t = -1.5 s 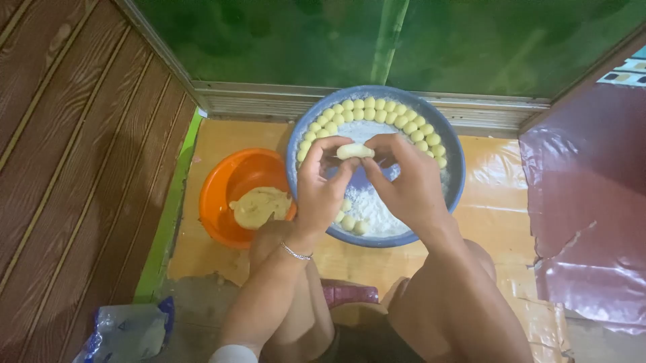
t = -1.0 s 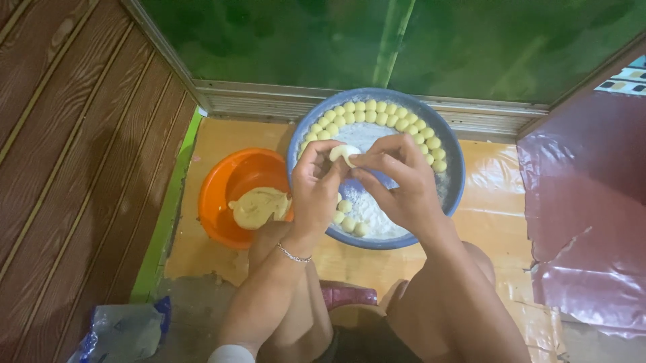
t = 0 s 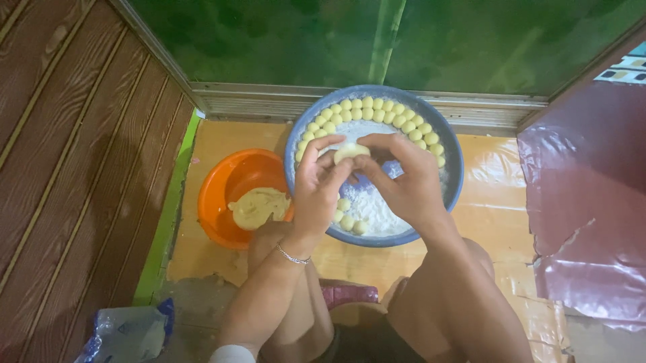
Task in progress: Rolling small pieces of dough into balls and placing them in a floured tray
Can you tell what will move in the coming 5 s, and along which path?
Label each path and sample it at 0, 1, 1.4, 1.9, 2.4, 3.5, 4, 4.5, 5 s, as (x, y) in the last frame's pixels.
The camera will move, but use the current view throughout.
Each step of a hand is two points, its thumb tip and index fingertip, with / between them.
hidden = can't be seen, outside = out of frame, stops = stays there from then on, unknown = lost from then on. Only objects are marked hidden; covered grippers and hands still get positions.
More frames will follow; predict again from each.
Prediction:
left hand: (352, 159)/(347, 140) (356, 161)/(355, 147) (346, 159)/(347, 151) (342, 161)/(346, 153) (346, 163)/(355, 153) (348, 161)/(349, 154) (350, 164)/(354, 151) (347, 160)/(349, 143) (352, 162)/(355, 143)
right hand: (361, 159)/(361, 143) (363, 153)/(368, 148) (361, 159)/(364, 142) (355, 169)/(351, 167) (355, 164)/(362, 148) (355, 167)/(352, 164) (364, 157)/(368, 146) (359, 164)/(359, 156) (361, 160)/(366, 144)

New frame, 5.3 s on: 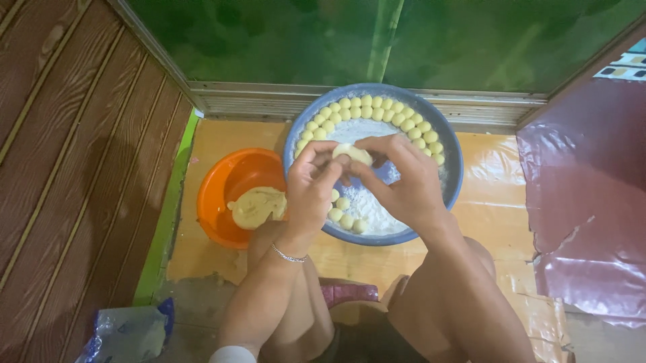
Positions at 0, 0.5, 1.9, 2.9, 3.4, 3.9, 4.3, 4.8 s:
right hand: (356, 162)/(358, 146) (367, 153)/(364, 148) (360, 163)/(353, 163) (360, 163)/(355, 161) (363, 156)/(368, 148) (362, 165)/(356, 162) (363, 157)/(370, 140) (362, 160)/(365, 153)

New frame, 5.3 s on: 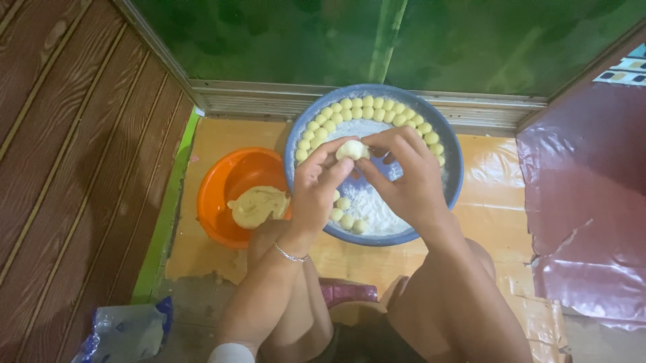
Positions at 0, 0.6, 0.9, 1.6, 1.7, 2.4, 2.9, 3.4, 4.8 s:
right hand: (361, 156)/(365, 140) (356, 162)/(352, 159) (360, 150)/(362, 136) (364, 156)/(369, 140) (370, 154)/(370, 144) (364, 153)/(367, 137) (368, 159)/(362, 156) (361, 159)/(367, 135) (364, 159)/(363, 154)

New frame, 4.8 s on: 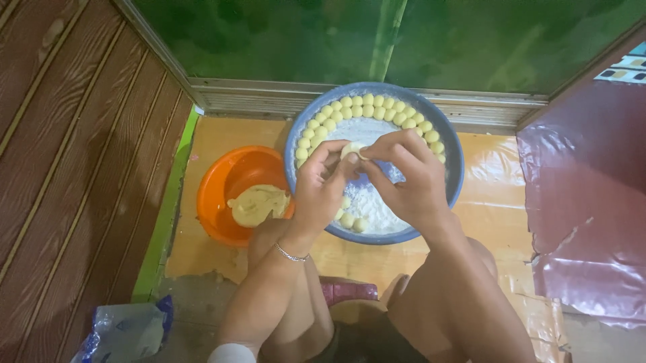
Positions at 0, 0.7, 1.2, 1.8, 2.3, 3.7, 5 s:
right hand: (366, 158)/(365, 152) (367, 156)/(369, 144) (363, 162)/(357, 162) (374, 155)/(357, 160) (368, 159)/(358, 159) (371, 154)/(377, 146) (369, 155)/(380, 140)

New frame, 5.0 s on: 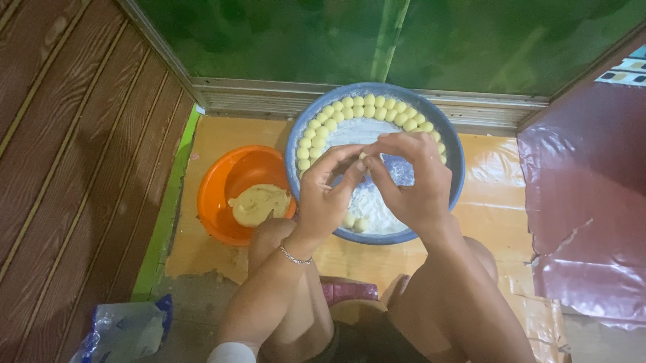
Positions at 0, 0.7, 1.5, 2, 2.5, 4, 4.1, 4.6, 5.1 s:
small pale yellow dough piece: (362, 156) (360, 154) (357, 161) (363, 161) (360, 165) (357, 171) (346, 176) hidden hidden
left hand: (366, 162)/(368, 147) (353, 159)/(358, 141) (349, 162)/(356, 145) (344, 161)/(352, 145) (347, 160)/(358, 145) (347, 159)/(361, 133) (323, 148)/(350, 135) (326, 158)/(359, 131) (291, 159)/(356, 140)
right hand: (370, 155)/(381, 141) (365, 160)/(373, 134) (367, 164)/(389, 123) (363, 168)/(396, 118) (375, 165)/(403, 121) (347, 181)/(347, 155) (335, 186)/(340, 162) (325, 203)/(313, 152) (336, 191)/(315, 155)

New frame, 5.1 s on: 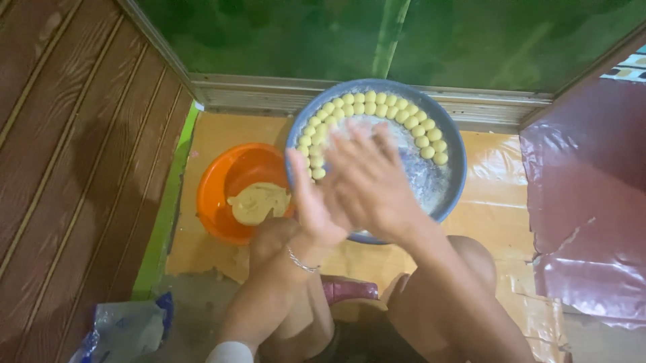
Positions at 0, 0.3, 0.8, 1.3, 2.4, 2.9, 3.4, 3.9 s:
left hand: (288, 156)/(355, 136) (319, 152)/(375, 133) (301, 187)/(334, 143) (277, 296)/(339, 230) (337, 216)/(371, 184) (314, 214)/(354, 176) (329, 223)/(374, 185) (310, 218)/(356, 187)
right hand: (333, 188)/(313, 151) (314, 203)/(294, 171) (324, 247)/(298, 209) (316, 331)/(277, 305) (357, 243)/(333, 225) (349, 267)/(325, 256) (347, 286)/(314, 261) (348, 249)/(334, 237)

